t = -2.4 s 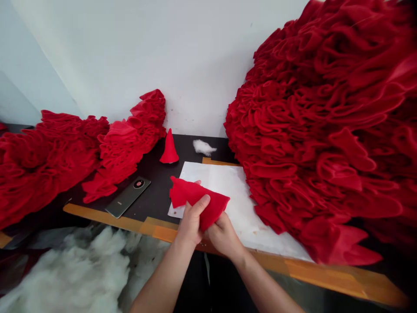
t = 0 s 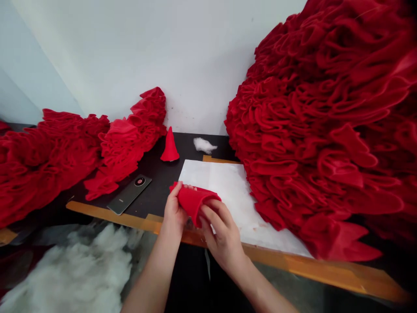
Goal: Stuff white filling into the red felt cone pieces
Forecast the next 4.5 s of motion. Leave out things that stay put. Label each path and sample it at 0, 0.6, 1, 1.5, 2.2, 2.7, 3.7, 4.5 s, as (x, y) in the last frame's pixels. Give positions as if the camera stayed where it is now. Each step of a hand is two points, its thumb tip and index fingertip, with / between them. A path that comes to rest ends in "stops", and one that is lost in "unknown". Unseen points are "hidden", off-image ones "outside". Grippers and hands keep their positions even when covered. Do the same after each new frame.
red felt cone: (193, 201) (185, 199) (178, 200) (184, 196) (175, 176) (173, 176) (176, 176) (180, 174)
small tuft of white filling: (204, 145) (204, 145) (204, 145) (204, 145) (200, 143) (201, 152) (224, 181) (216, 181)
left hand: (183, 182)/(186, 186) (179, 189)/(186, 188) (165, 185)/(180, 185) (172, 185)/(186, 190) (167, 167)/(172, 165) (163, 168)/(171, 165) (168, 171)/(167, 167) (215, 188)/(208, 176)
right hand: (206, 213)/(196, 203) (197, 208)/(185, 208) (199, 208)/(187, 205) (184, 210)/(172, 209) (206, 152)/(206, 140) (205, 155)/(201, 153) (224, 183)/(223, 178) (219, 188)/(217, 181)

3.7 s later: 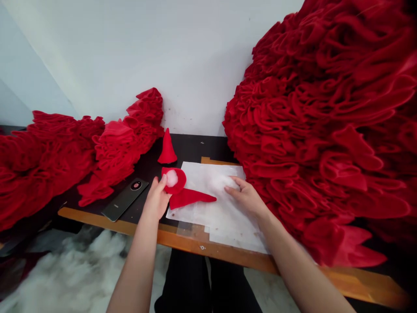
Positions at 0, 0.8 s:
small tuft of white filling: (223, 184) (215, 185)
left hand: (166, 175)/(164, 170) (214, 192)/(207, 180)

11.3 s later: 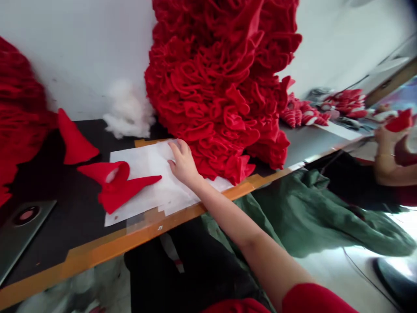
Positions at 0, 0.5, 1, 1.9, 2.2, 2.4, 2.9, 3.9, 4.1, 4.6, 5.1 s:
small tuft of white filling: (167, 154) (170, 154) (172, 157) (172, 158) (170, 151) (174, 152) (162, 155) (156, 158) (128, 149) (152, 162) (129, 176)
right hand: (174, 161)/(171, 145) (178, 162)/(173, 148) (177, 159)/(174, 152) (179, 156)/(178, 154) (177, 151)/(178, 144) (174, 156)/(173, 149) (162, 168)/(164, 146) (167, 154)/(169, 155) (169, 152)/(167, 145) (160, 158)/(159, 159) (134, 182)/(125, 172)

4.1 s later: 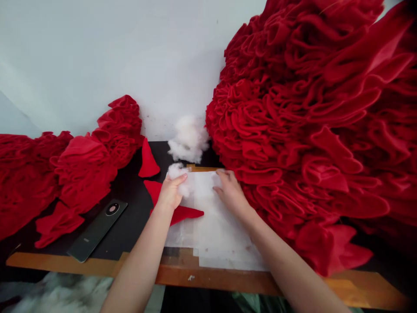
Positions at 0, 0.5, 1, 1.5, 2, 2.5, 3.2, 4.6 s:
red felt cone: (154, 190) (154, 190) (159, 191) (166, 189) (175, 174) (183, 190) (187, 192) (191, 195)
small tuft of white filling: (179, 177) (196, 197) (174, 201) (166, 196) (186, 186) (188, 197) (190, 208) hidden
left hand: (190, 176)/(183, 172) (194, 201)/(193, 188) (155, 198)/(157, 187) (162, 187)/(166, 185) (177, 187)/(176, 184) (180, 198)/(178, 195) (181, 204)/(183, 202) (193, 207)/(183, 202)
right hand: (216, 186)/(215, 177) (205, 195)/(203, 194) (177, 208)/(172, 195) (175, 201)/(167, 198) (184, 190)/(181, 187) (191, 200)/(186, 191) (192, 202)/(188, 202) (204, 214)/(205, 208)

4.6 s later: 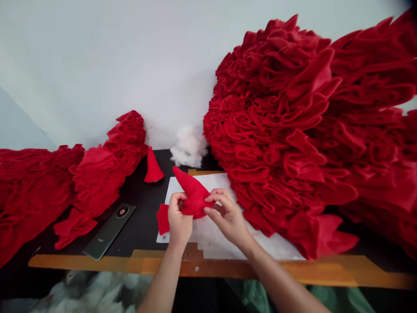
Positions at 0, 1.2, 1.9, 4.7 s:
red felt cone: (193, 194) (194, 192) (184, 201) (194, 210)
left hand: (195, 203)/(187, 199) (197, 207)/(192, 194) (175, 185)/(185, 188) (183, 194)/(178, 180)
right hand: (205, 206)/(205, 202) (206, 205)/(206, 199) (204, 207)/(207, 205) (188, 211)/(182, 199)

